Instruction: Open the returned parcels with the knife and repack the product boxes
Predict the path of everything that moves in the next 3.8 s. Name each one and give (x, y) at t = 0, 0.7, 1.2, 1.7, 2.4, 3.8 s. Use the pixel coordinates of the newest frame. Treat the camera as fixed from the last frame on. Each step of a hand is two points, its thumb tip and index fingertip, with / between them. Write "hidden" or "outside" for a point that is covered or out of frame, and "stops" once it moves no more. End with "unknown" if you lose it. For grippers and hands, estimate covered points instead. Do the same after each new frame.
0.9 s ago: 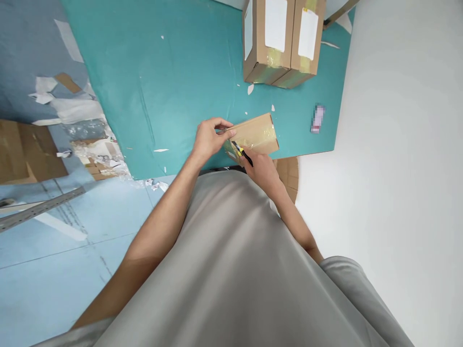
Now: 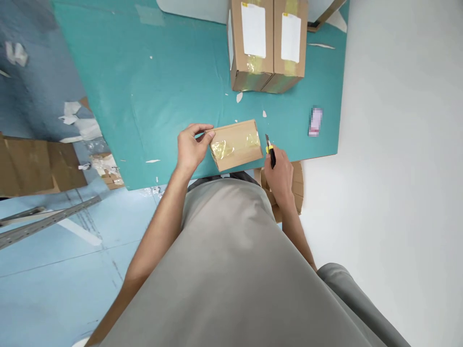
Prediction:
small brown cardboard parcel: (236, 146) (230, 144) (234, 144) (233, 144) (202, 153) (237, 145)
black and yellow utility knife: (271, 151) (260, 145) (263, 158) (267, 157) (244, 148) (221, 153)
left hand: (213, 132)/(212, 127) (254, 146)/(257, 140) (258, 145)/(259, 138) (258, 145)/(258, 138) (195, 164)/(183, 146) (219, 157)/(214, 142)
right hand: (269, 155)/(266, 147) (262, 149)/(258, 137) (264, 166)/(265, 155) (267, 161)/(266, 150) (241, 141)/(239, 147) (235, 153)/(226, 149)

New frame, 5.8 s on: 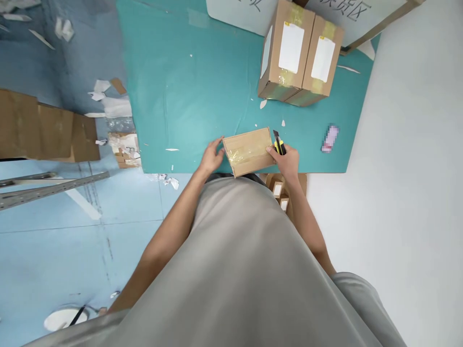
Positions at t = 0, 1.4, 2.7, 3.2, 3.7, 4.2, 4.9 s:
black and yellow utility knife: (279, 144) (192, 198) (292, 172) (304, 169) (308, 173) (316, 168) (300, 175)
left hand: (225, 144)/(227, 136) (234, 140)/(235, 135) (236, 145)/(235, 133) (237, 151)/(235, 134) (245, 155)/(246, 133) (269, 164)/(274, 149) (271, 161)/(274, 148)
right hand: (269, 146)/(273, 150) (238, 166)/(240, 158) (276, 165)/(275, 164) (274, 167)/(275, 164) (275, 170)/(275, 163) (273, 162)/(275, 152) (275, 179)/(278, 171)

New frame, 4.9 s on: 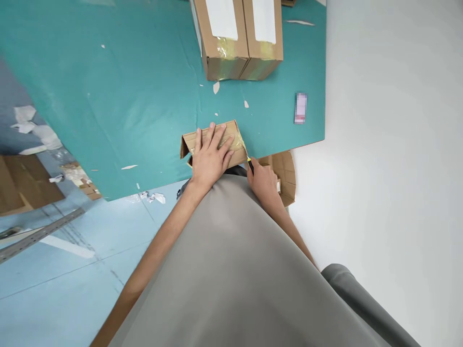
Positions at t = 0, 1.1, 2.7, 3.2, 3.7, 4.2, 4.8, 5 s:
small brown cardboard parcel: (214, 147) (218, 147) (213, 142) (214, 141) (209, 131) (207, 146) (211, 140) (209, 142)
black and yellow utility knife: (250, 164) (283, 126) (262, 140) stops
green and pink product box: hidden hidden hidden (213, 136) (213, 136) (213, 136) (224, 137) (224, 139)
left hand: (238, 151)/(238, 135) (224, 158)/(205, 133) unknown
right hand: (250, 168)/(252, 159) (260, 136)/(257, 139) (236, 134)/(238, 134) (232, 119)/(234, 120) (215, 120)/(221, 111) (231, 134)/(221, 131) (236, 134)/(232, 125) (233, 133)/(224, 113)

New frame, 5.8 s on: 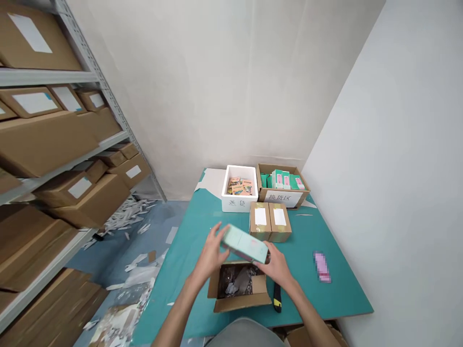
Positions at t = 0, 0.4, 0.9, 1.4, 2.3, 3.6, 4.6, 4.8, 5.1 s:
green and pink product box: (245, 244) (242, 197) (220, 212) (227, 218) (218, 218) (230, 215) (227, 215) (235, 218) (232, 224)
left hand: (227, 248)/(229, 227) (232, 214)/(240, 205) (220, 233)/(222, 213) (233, 245)/(224, 220) (215, 239)/(214, 220) (223, 234)/(218, 219) (215, 230)/(213, 215) (208, 228)/(213, 216) (213, 232)/(218, 219)
right hand: (254, 261)/(256, 243) (242, 217)/(242, 207) (234, 235)/(240, 226) (227, 249)/(248, 227) (221, 254)/(238, 234) (223, 243)/(237, 233) (217, 248)/(234, 235) (235, 243)/(243, 235) (240, 245)/(235, 249)

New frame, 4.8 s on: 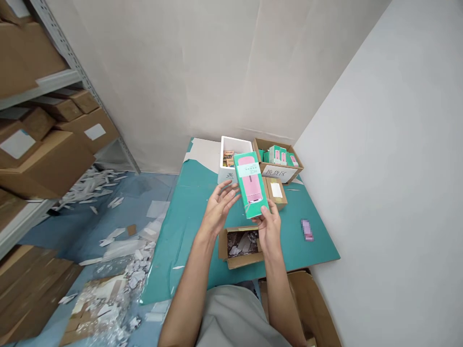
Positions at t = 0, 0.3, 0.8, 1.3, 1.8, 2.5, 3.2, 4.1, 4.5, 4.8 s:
green and pink product box: (251, 185) (248, 191) (245, 203) (254, 197) (270, 225) (268, 199) (264, 154) stops
bunch of shredded packing paper: (243, 244) (243, 244) (243, 244) (243, 244) (243, 244) (243, 244) (243, 244) (243, 246) (251, 243) (253, 247)
left hand: (235, 190)/(231, 182) (241, 194)/(236, 185) (224, 187)/(239, 187) (237, 203)/(238, 192) (270, 224)/(265, 212) (285, 200)/(269, 193) (276, 168)/(270, 166) (240, 247)/(236, 236) (241, 239)/(239, 228) (246, 251)/(243, 241)
right hand: (260, 206)/(262, 200) (262, 208)/(254, 212) (255, 225)/(256, 210) (270, 197)/(276, 186) (275, 206)/(278, 196) (285, 208)/(282, 201) (277, 167)/(273, 168) (255, 250)/(249, 248) (272, 241)/(264, 237) (267, 246)/(261, 247)

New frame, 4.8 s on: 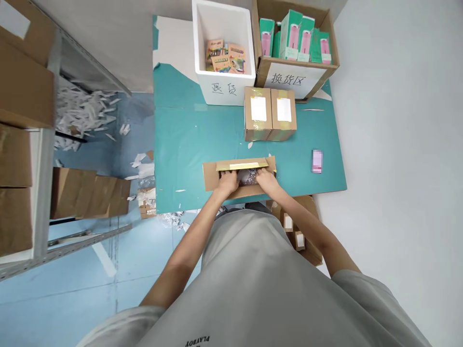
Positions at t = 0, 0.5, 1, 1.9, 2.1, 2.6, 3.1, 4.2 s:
bunch of shredded packing paper: (247, 177) (243, 177) (240, 180) (190, 197) (154, 205) (108, 213) (138, 201) hidden
right hand: (260, 178)/(255, 177) (239, 167)/(242, 163) (243, 170)/(240, 166) (201, 199)/(182, 185) (165, 208)/(150, 199) (112, 200)/(85, 195) (207, 201)/(203, 192) (268, 151)/(264, 150)

